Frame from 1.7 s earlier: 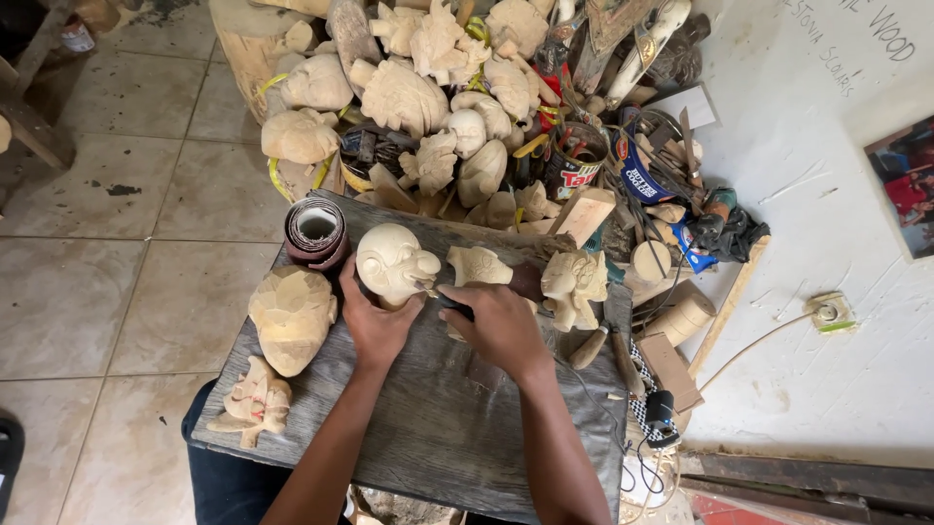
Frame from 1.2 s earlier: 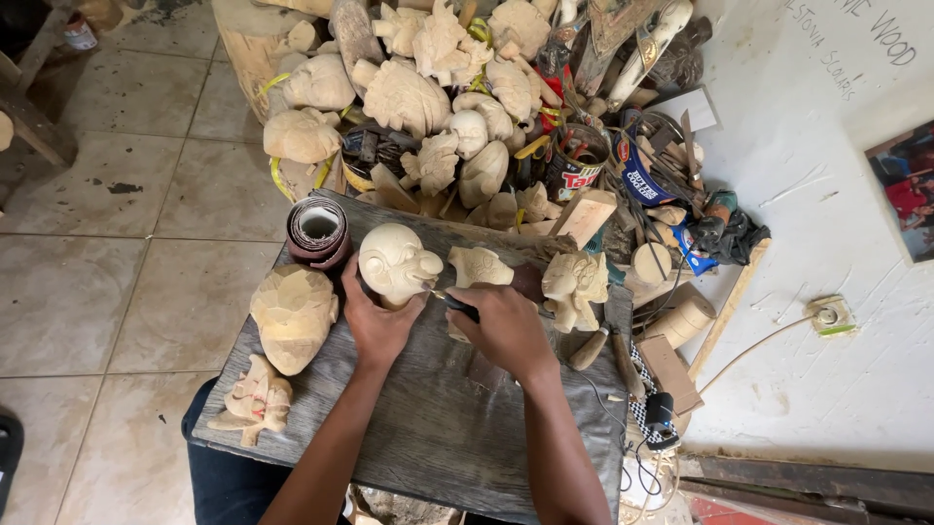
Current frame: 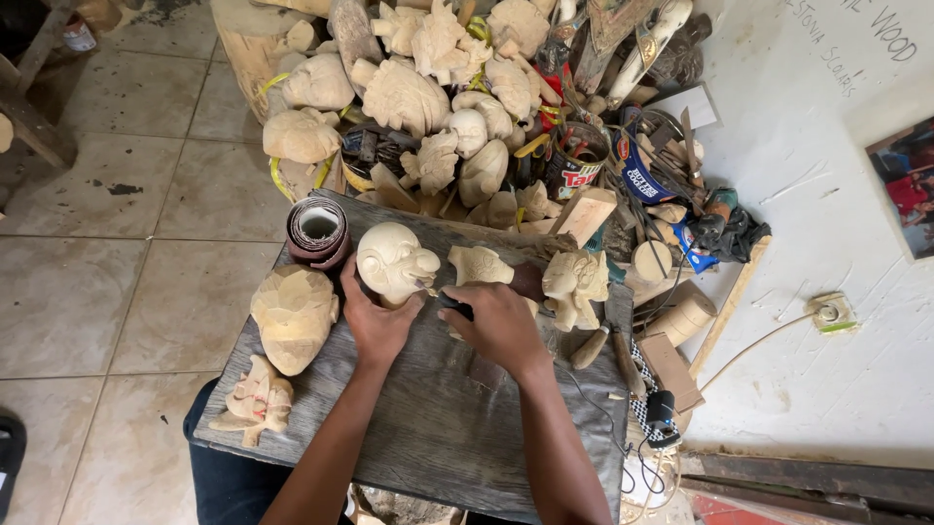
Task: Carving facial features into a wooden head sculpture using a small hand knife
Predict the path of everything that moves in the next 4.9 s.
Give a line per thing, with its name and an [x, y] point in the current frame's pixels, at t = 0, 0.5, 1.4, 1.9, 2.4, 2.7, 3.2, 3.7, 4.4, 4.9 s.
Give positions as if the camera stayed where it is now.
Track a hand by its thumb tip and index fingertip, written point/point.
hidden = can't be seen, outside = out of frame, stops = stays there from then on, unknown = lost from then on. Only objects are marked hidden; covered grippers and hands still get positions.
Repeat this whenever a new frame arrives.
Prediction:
left hand: [422, 288]/[359, 249] [426, 285]/[360, 250] [425, 290]/[354, 247] [422, 296]/[355, 249] [425, 292]/[359, 253] [423, 291]/[356, 254] [417, 292]/[354, 249] [419, 296]/[352, 256] [430, 298]/[355, 265] [425, 297]/[356, 268]
right hand: [449, 314]/[437, 292] [458, 312]/[445, 288] [443, 316]/[439, 292] [442, 312]/[441, 288] [436, 313]/[436, 288] [438, 313]/[439, 288] [440, 310]/[443, 287] [441, 307]/[445, 283] [449, 300]/[454, 278] [451, 299]/[450, 277]

